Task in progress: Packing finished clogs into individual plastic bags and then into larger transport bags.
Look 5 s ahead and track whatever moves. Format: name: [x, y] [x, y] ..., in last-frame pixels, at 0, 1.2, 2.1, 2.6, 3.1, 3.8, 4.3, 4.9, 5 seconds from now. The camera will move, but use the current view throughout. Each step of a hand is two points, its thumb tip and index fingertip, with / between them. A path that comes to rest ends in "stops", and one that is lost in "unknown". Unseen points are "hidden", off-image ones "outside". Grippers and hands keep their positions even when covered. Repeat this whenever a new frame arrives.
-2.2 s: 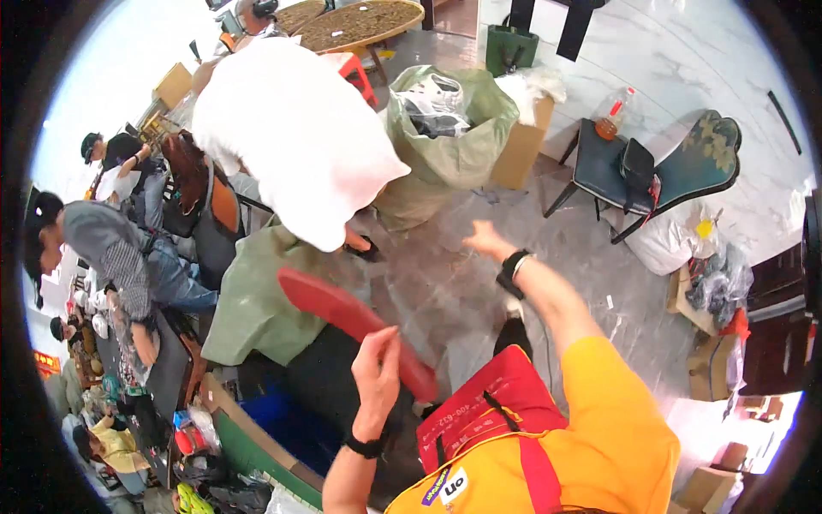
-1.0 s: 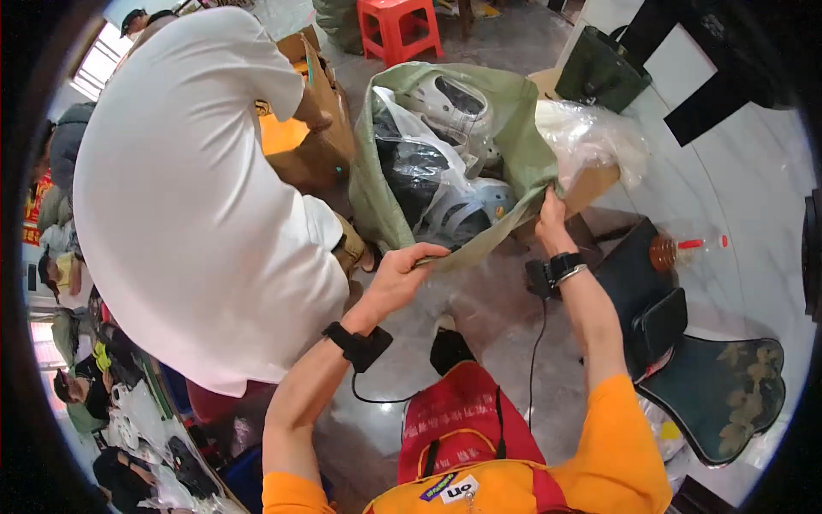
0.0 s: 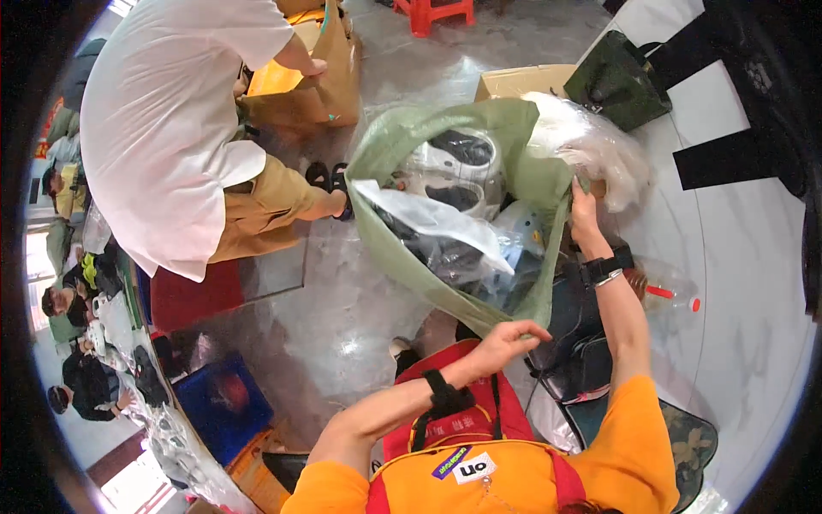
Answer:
green sack of white and blue clogs: [460, 216] [471, 237] [462, 258] [467, 259] [467, 262] [472, 258] [469, 247] [406, 283] [393, 297]
left hand: [539, 342]/[546, 338] [398, 296]/[397, 297] [424, 304]/[425, 303] [426, 299]/[426, 300] [425, 299]/[423, 298] [416, 306]/[412, 307] [402, 295]/[395, 293] [343, 340]/[349, 330] [338, 360]/[343, 350]
right hand: [577, 178]/[569, 180] [614, 223]/[599, 212] [593, 223]/[578, 219] [575, 237]/[563, 237] [567, 237]/[557, 240] [559, 249]/[550, 249] [547, 236]/[536, 229] [540, 196]/[511, 189] [532, 200]/[500, 194]

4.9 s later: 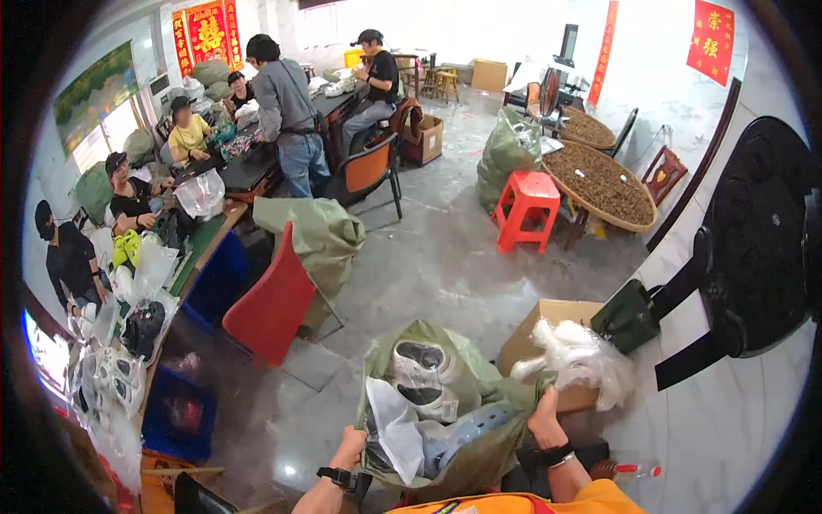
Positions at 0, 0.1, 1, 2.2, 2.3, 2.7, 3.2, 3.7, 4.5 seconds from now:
green sack of white and blue clogs: [443, 411] [435, 413] [452, 245] [446, 121] [446, 120] [450, 103] [472, 93] [481, 97] [471, 81]
left hand: [366, 436]/[374, 432] [356, 445]/[363, 442] [381, 280]/[387, 276] [413, 129]/[418, 129] [415, 127]/[419, 127] [422, 111]/[425, 112] [448, 100]/[451, 100] [464, 94]/[465, 97] [456, 85]/[457, 87]
right hand: [545, 380]/[530, 374] [540, 379]/[523, 373] [541, 240]/[532, 240] [500, 129]/[495, 129] [499, 126]/[495, 126] [495, 104]/[490, 104] [506, 95]/[502, 95] [517, 101]/[516, 103] [503, 77]/[500, 77]

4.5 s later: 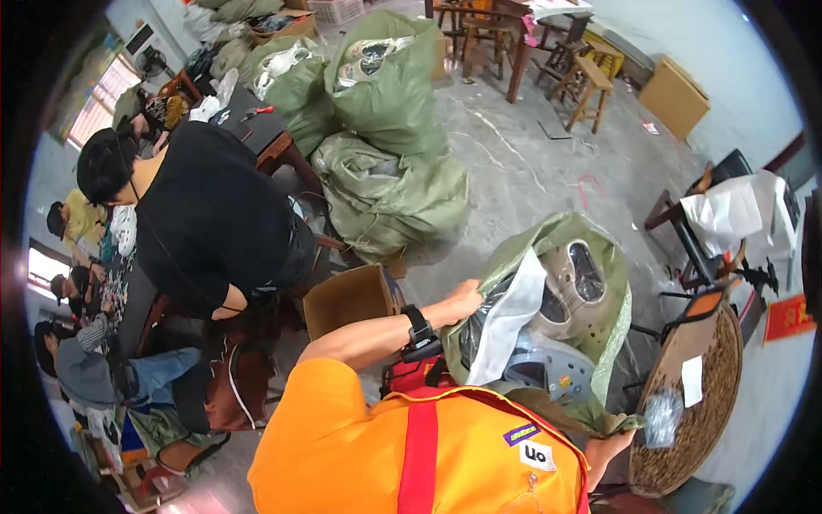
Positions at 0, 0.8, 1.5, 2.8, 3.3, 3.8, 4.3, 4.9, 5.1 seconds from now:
green sack of white and blue clogs: [546, 324] [535, 143] [470, 93] [463, 124] [465, 137] [474, 124] [482, 105] [496, 118] [497, 119]
left hand: [483, 295]/[491, 291] [470, 139]/[476, 137] [439, 120]/[434, 119] [553, 244]/[543, 249] [567, 262]/[561, 267] [549, 245]/[542, 250] [538, 213]/[529, 218] [536, 197]/[528, 204] [534, 190]/[526, 196]
right hand: [634, 420]/[623, 422] [642, 144]/[632, 142] [513, 77]/[505, 81] [452, 106]/[444, 110] [467, 140]/[458, 136] [482, 127]/[478, 128] [510, 108]/[504, 115] [542, 68]/[535, 75] [549, 70]/[543, 76]

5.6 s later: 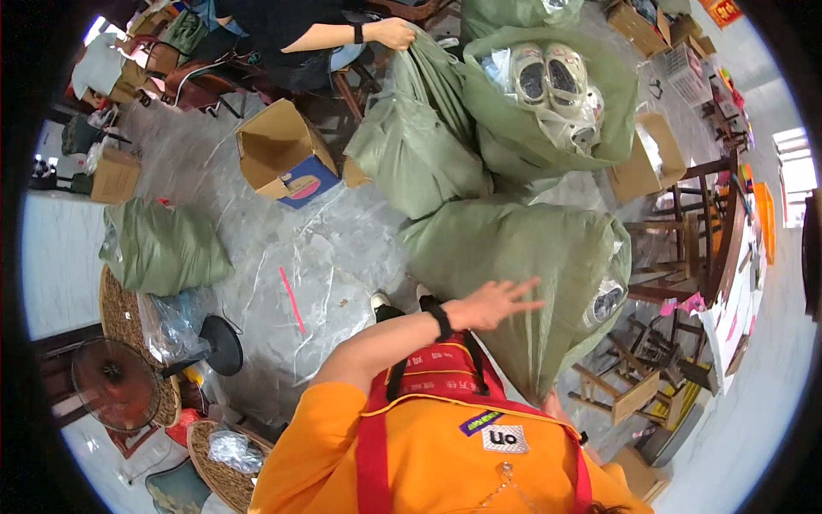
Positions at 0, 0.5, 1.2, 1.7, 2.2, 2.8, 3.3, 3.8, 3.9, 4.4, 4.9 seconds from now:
green sack of white and blue clogs: [527, 285] [525, 287] [523, 252] [527, 211] [519, 200] stops
green sack of beige clogs: [546, 105] [546, 105] [546, 105] [546, 105] [503, 66] [537, 24] [532, 36] [523, 34] [509, 31] [512, 51] [509, 44]
slack green sack with tie string: [417, 139] [417, 139] [417, 139] [417, 139] [417, 139] [417, 139] [417, 139] [417, 139] [417, 139] [415, 121] [405, 131]
left hand: [498, 311]/[538, 297] [527, 302]/[543, 274] [466, 200]/[468, 197] [493, 144]/[487, 148] [442, 78]/[425, 77] [476, 21]/[462, 26] [478, 2]/[465, 7] [460, 97]/[448, 69] [443, 112]/[439, 80] [424, 101]/[402, 81] [422, 174]/[432, 178]
right hand: [532, 409]/[523, 406] [485, 374]/[479, 376] [469, 292]/[459, 291] [553, 128]/[587, 139] [564, 136]/[567, 138] [620, 84]/[618, 80] [578, 85]/[577, 84] [559, 107]/[569, 105] [572, 104]/[578, 110] [605, 128]/[601, 134] [588, 121]/[591, 123]

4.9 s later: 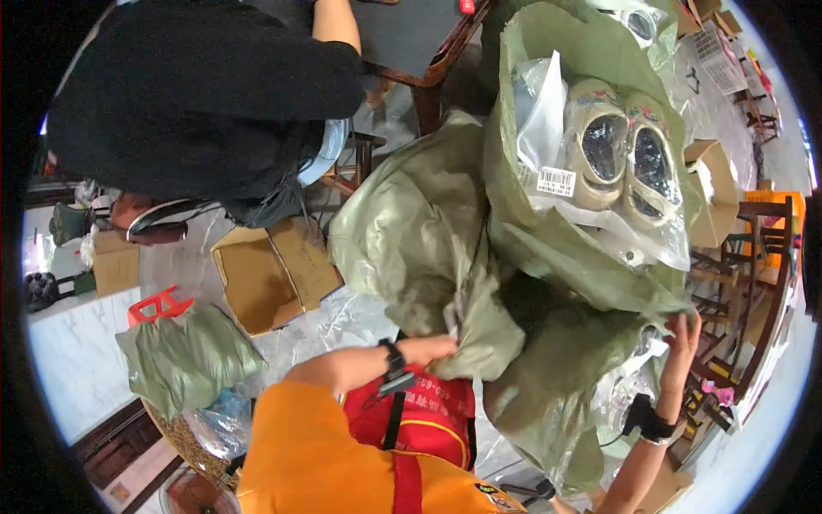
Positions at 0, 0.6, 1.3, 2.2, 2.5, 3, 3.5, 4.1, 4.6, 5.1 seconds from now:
green sack of beige clogs: [593, 154] [598, 259] stops
slack green sack with tie string: [424, 244] [371, 370] [334, 320] [351, 377] [340, 345] [336, 452] [380, 412] [414, 404] outside outside
left hand: [459, 359]/[471, 355] [274, 409]/[278, 372] [201, 274]/[210, 260] [305, 425]/[292, 416] [246, 393]/[236, 384] [214, 386]/[207, 389] [237, 377]/[262, 362] [421, 340]/[435, 318] unknown
right hand: [683, 316]/[684, 304] [600, 349]/[648, 321] [376, 426]/[382, 417] [407, 356]/[449, 328] [459, 350]/[473, 338] [465, 498]/[482, 470] [512, 477]/[497, 455] [529, 464]/[508, 436] [571, 510]/[554, 476] outside/[645, 502]

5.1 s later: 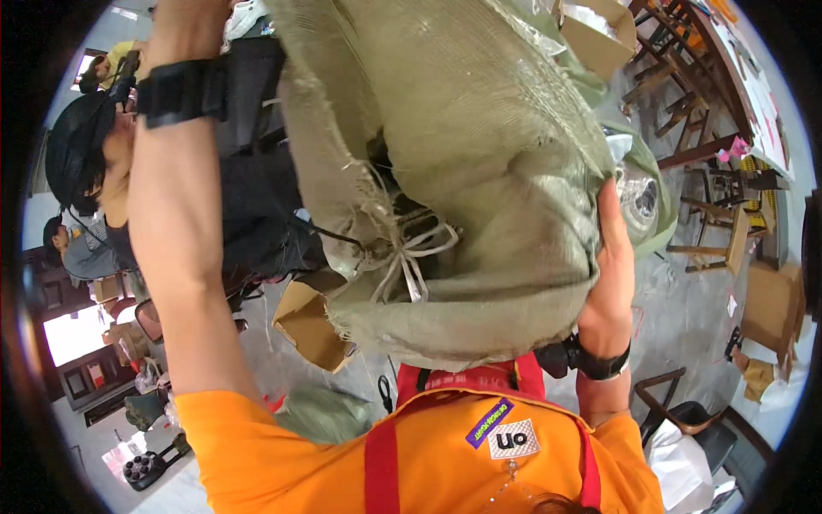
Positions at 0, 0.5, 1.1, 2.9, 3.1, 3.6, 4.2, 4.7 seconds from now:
green sack of white and blue clogs: [638, 195] [638, 195] [638, 195] [634, 216] [620, 235] [608, 233] [704, 178] [670, 79]
slack green sack with tie string: [450, 193] [472, 191] [445, 221] [447, 244] stops
right hand: [614, 185]/[562, 166] [577, 189]/[534, 181] [580, 215]/[575, 206] [634, 186]/[649, 158] [625, 170]/[624, 157] [652, 168]/[646, 167] [700, 98]/[691, 97] [687, 3]/outside

